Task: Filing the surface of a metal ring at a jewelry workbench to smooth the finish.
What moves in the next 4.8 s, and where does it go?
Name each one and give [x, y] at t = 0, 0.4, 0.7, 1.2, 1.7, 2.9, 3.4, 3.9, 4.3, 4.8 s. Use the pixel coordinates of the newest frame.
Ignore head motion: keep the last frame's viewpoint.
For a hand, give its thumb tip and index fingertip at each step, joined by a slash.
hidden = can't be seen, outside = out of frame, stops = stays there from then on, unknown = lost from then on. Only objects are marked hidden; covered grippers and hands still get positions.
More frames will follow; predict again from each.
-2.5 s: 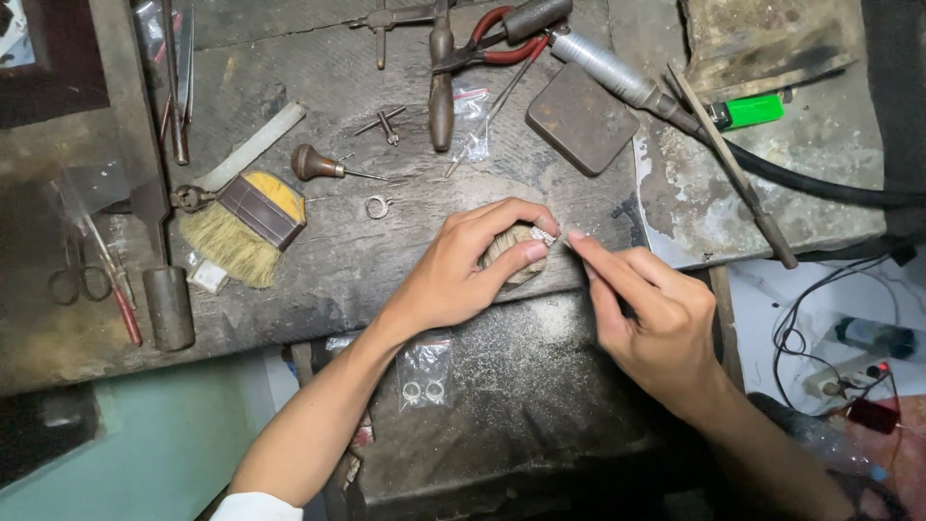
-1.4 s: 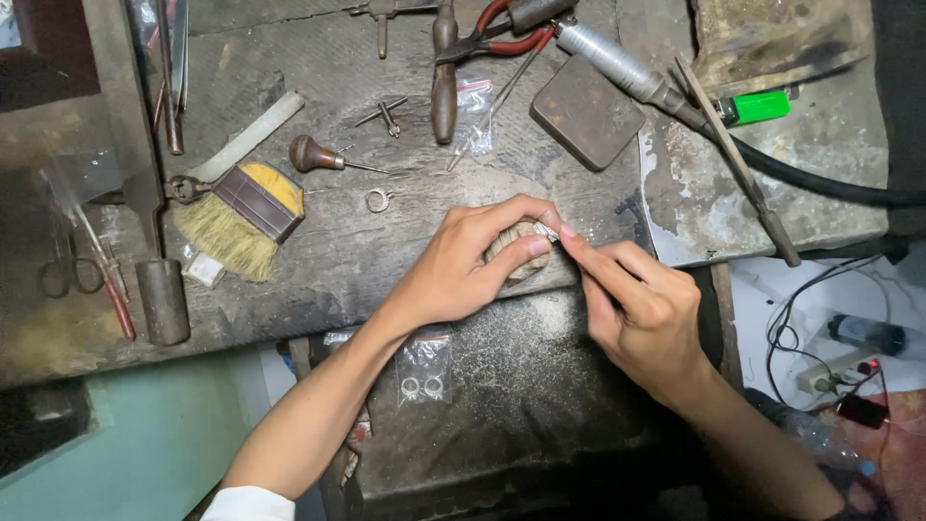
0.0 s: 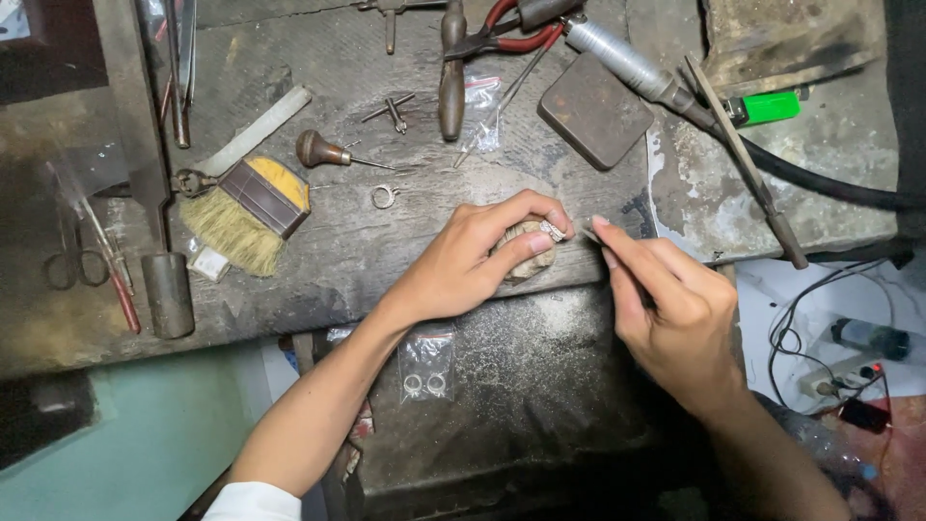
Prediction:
small metal hand tool: [592, 236] [568, 241] [567, 239] [580, 234] [641, 119] [613, 237] [617, 237] [575, 238] stops
right hand: [613, 249]/[591, 228] [597, 261]/[571, 248] [600, 265]/[569, 249] [608, 256]/[583, 240] [669, 162]/[652, 112] [630, 252]/[618, 232] [635, 249]/[624, 231] [602, 256]/[582, 229] [597, 254]/[575, 228] [599, 256]/[574, 230]

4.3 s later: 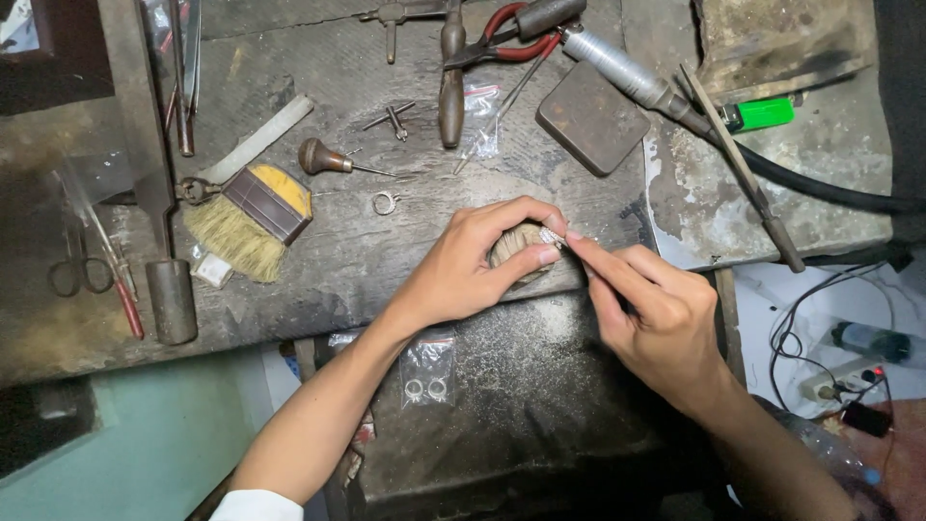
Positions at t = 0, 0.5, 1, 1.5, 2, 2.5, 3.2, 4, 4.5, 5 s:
small metal hand tool: [569, 246] [568, 247] [565, 247] [566, 246] [619, 242] [621, 245] [613, 249] [609, 255] [570, 244] [569, 245]
left hand: [556, 249]/[561, 231] [554, 249]/[562, 231] [555, 249]/[561, 233] [556, 249]/[562, 234] [553, 245]/[569, 234] [544, 234]/[574, 230] [547, 231]/[571, 230] [544, 230]/[568, 234] [532, 231]/[564, 226] [530, 229]/[563, 225]
right hand: [595, 260]/[573, 234] [597, 262]/[572, 236] [591, 272]/[569, 237] [592, 284]/[568, 238] [635, 261]/[622, 229] [643, 269]/[625, 237] [630, 271]/[619, 243] [625, 262]/[614, 245] [596, 261]/[575, 239] [594, 264]/[569, 244]

